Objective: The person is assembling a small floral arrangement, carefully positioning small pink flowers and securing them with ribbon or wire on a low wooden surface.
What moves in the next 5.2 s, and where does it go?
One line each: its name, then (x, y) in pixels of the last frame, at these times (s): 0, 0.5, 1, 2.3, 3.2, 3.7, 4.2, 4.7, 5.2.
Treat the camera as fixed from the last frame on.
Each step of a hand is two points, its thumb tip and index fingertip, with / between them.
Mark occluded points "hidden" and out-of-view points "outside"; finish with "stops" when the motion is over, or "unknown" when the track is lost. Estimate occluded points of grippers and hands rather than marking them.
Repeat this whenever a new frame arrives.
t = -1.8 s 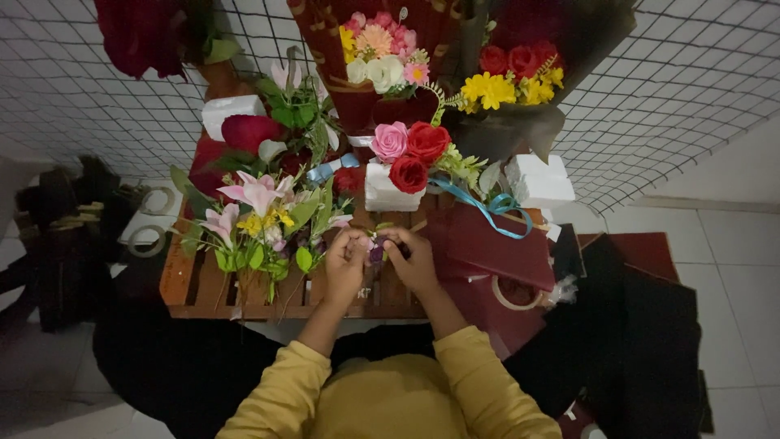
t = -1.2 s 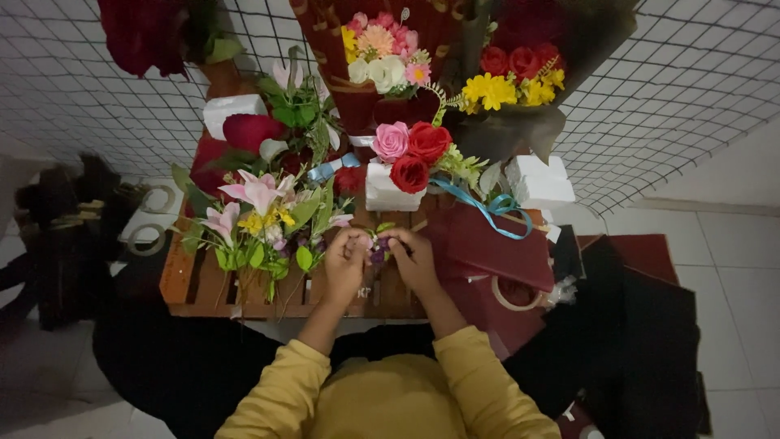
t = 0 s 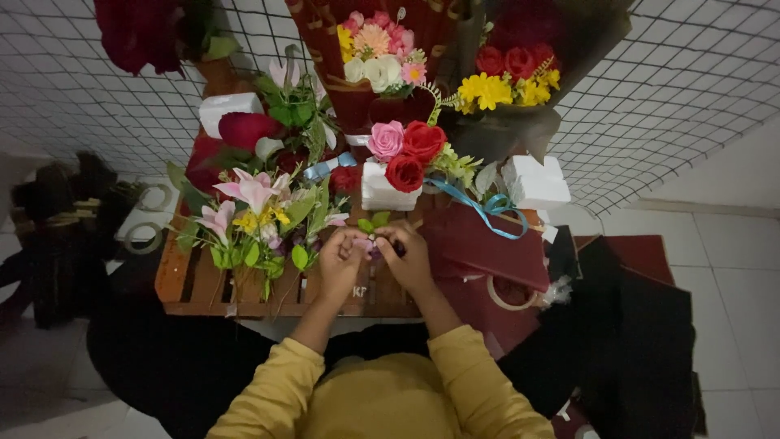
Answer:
left hand: (359, 246)/(364, 239) (372, 242)/(371, 241) (374, 240)/(374, 246) (373, 239)/(371, 243) (369, 240)/(368, 233) (368, 240)/(368, 235) (366, 238)/(364, 231) (371, 242)/(370, 232) (365, 241)/(368, 233)
right hand: (378, 236)/(377, 231) (367, 249)/(379, 230) (374, 248)/(375, 237) (380, 242)/(381, 243) (375, 241)/(380, 243) (381, 240)/(381, 245) (374, 246)/(380, 244) (381, 244)/(380, 245) (373, 243)/(380, 245)

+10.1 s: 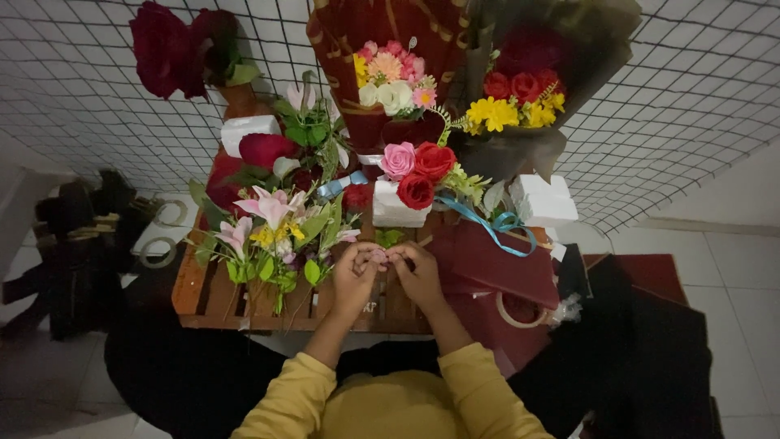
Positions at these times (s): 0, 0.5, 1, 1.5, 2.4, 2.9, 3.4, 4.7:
right hand: (395, 252)/(386, 252) (396, 251)/(385, 251) (385, 258)/(387, 252) (396, 247)/(392, 244) (384, 257)/(391, 234) (401, 252)/(394, 234) (401, 252)/(392, 239) (395, 255)/(392, 244)

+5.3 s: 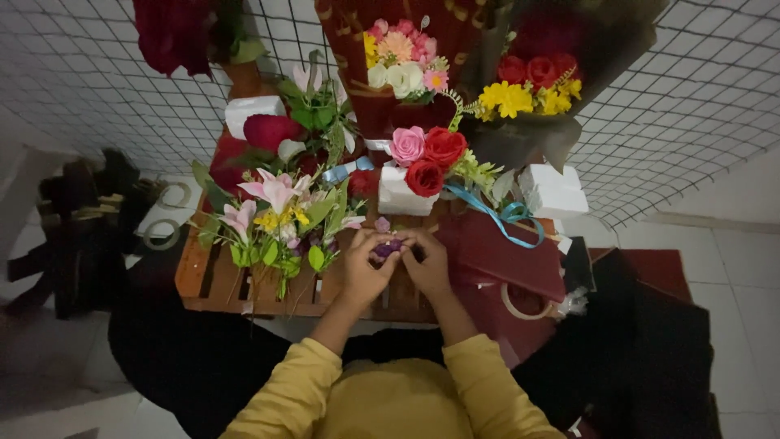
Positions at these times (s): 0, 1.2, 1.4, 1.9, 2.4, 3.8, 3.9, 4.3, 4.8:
left hand: (397, 253)/(394, 238) (388, 245)/(393, 241) (387, 245)/(390, 240) (389, 246)/(389, 241) (391, 247)/(392, 243) (394, 253)/(394, 242) (392, 251)/(392, 242) (385, 246)/(390, 242) (379, 240)/(386, 239)

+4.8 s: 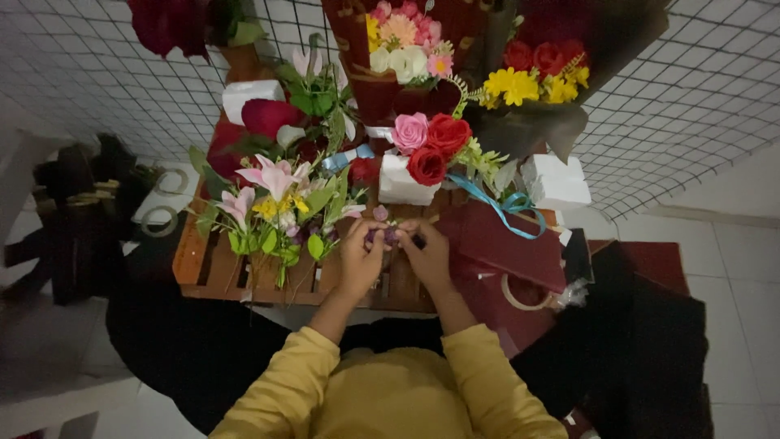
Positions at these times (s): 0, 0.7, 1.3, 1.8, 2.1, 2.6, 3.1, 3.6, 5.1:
right hand: (399, 229)/(401, 225) (398, 230)/(399, 225) (400, 229)/(396, 232) (399, 234)/(390, 240) (389, 236)/(393, 241) (392, 237)/(398, 228) stops

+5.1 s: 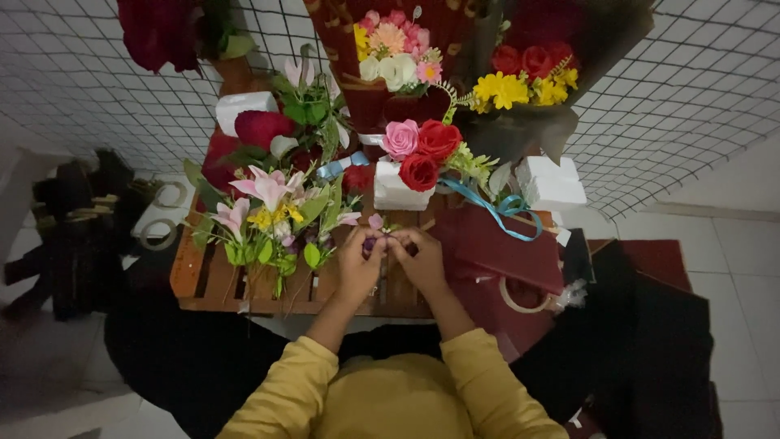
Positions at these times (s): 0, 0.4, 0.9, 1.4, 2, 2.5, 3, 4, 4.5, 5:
left hand: (382, 238)/(381, 238) (383, 246)/(383, 239) (383, 244)/(384, 238) (384, 244)/(382, 238) (374, 250)/(382, 234) (372, 250)/(381, 233) (374, 250)/(383, 232) (375, 248)/(379, 232) (373, 243)/(380, 235) (365, 240)/(378, 233)
right hand: (389, 240)/(391, 235) (389, 239)/(390, 237) (388, 246)/(391, 235) (396, 242)/(391, 235) (387, 244)/(392, 232) (397, 240)/(391, 230) (396, 238)/(392, 230) (391, 241)/(393, 230) (398, 242)/(396, 231) (403, 231)/(395, 230)

